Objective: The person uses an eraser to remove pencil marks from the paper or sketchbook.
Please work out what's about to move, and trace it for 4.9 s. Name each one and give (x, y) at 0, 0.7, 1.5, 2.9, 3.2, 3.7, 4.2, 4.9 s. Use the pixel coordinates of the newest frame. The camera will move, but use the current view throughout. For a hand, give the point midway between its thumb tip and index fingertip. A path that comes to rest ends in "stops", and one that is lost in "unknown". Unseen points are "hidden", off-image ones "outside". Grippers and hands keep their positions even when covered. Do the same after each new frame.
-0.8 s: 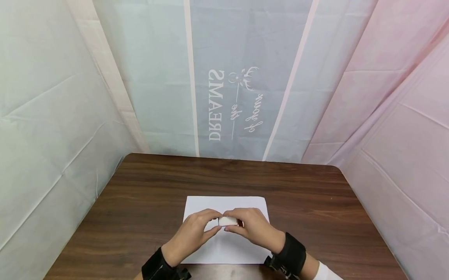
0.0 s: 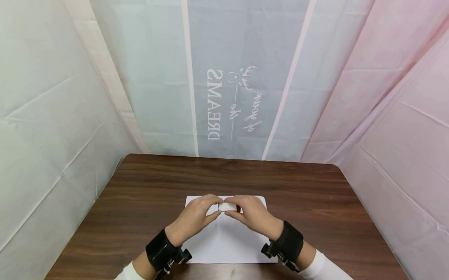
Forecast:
white eraser: (227, 207) (224, 197) (222, 187) stops
left hand: (226, 210) (223, 201) (220, 189) (220, 191) (220, 191) (221, 187) (224, 187) (228, 189)
right hand: (227, 212) (224, 201) (222, 189) (221, 191) (222, 192) (221, 189) (224, 188) (226, 191)

